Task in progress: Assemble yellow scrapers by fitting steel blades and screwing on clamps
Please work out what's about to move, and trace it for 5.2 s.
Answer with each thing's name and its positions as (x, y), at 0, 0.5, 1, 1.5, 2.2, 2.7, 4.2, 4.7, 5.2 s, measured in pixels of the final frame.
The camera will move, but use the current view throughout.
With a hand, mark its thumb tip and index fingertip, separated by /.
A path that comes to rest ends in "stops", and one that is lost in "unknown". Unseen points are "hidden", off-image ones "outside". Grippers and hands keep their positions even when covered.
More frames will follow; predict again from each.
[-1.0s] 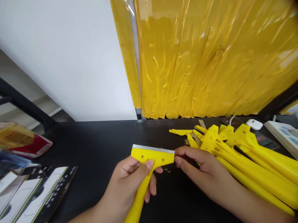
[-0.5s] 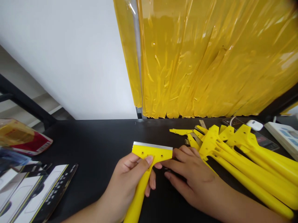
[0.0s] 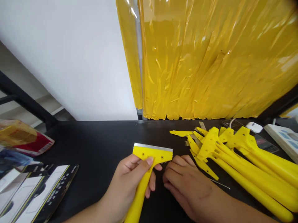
yellow scraper with steel blade: (147, 172) (154, 181) (152, 179) (152, 178) (152, 180) (146, 174) stops
left hand: (154, 156)/(159, 167) (160, 167)/(166, 184) (162, 165)/(164, 178) (166, 166)/(170, 175) (166, 170)/(171, 176) (158, 160)/(164, 168) (157, 159)/(164, 168) stops
right hand: (169, 182)/(166, 187) (171, 168)/(174, 176) (180, 163)/(172, 171) (173, 166)/(174, 176) (172, 165)/(170, 169) (186, 150)/(175, 151) unknown

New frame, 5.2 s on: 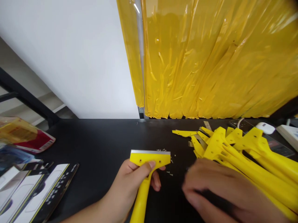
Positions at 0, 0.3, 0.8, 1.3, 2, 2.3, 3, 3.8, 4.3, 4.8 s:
yellow scraper with steel blade: (146, 175) (148, 177) (151, 181) (157, 192) (156, 190) (155, 190) (155, 191) (154, 185) (157, 190) (157, 190)
small silver screw: (171, 175) (173, 174) (176, 172) (171, 180) (171, 180) (171, 179) (170, 181) (169, 174) hidden hidden
left hand: (157, 160)/(165, 170) (158, 161)/(164, 174) (163, 166)/(165, 181) (168, 181)/(166, 197) (173, 180)/(168, 197) (173, 178)/(168, 196) (174, 179)/(168, 196) (171, 173)/(169, 187) (175, 181)/(173, 194) (174, 181)/(173, 193)
right hand: (183, 191)/(180, 192) (176, 175)/(173, 177) (183, 174)/(179, 179) (177, 181)/(174, 187) (178, 183)/(175, 192) (179, 187)/(176, 197) (179, 186)/(175, 193) (184, 172)/(178, 165) (173, 181)/(181, 183) (170, 182)/(180, 184)

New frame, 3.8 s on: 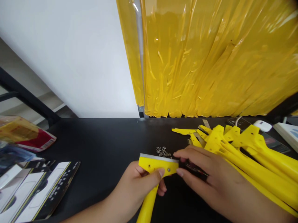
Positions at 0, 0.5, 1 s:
left hand: (171, 168)/(168, 182) (174, 176)/(172, 188) (174, 176)/(172, 188)
right hand: (184, 168)/(177, 161) (173, 177)/(180, 178) (170, 178)/(179, 179)

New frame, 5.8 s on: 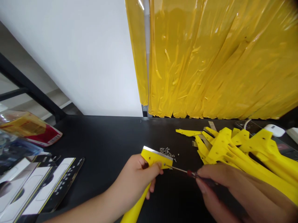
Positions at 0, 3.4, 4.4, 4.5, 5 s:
yellow scraper with steel blade: (150, 174) (150, 170) (153, 172) (157, 180) (174, 213)
small silver screw: (165, 165) (165, 156) (169, 158) (177, 170) outside
left hand: (161, 161)/(161, 174) (161, 153)/(159, 157) (151, 148)/(152, 153) (154, 151)/(157, 157) (177, 178)/(185, 187)

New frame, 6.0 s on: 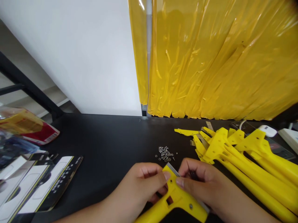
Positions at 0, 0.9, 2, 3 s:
yellow scraper with steel blade: (169, 201) (155, 167) (165, 193) (166, 197)
small silver screw: (191, 206) (170, 155) hidden hidden
left hand: (171, 172)/(169, 188) (154, 149)/(156, 148) (173, 168)/(169, 178) (178, 180)/(171, 184)
right hand: (172, 179)/(182, 186) (174, 174)/(169, 171) (190, 189)/(184, 195) (178, 182)/(177, 183)

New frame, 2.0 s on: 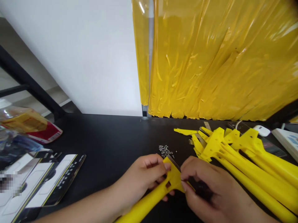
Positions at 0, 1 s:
left hand: (172, 164)/(169, 174) (178, 175)/(171, 180)
right hand: (188, 183)/(183, 188) (178, 178)/(176, 179)

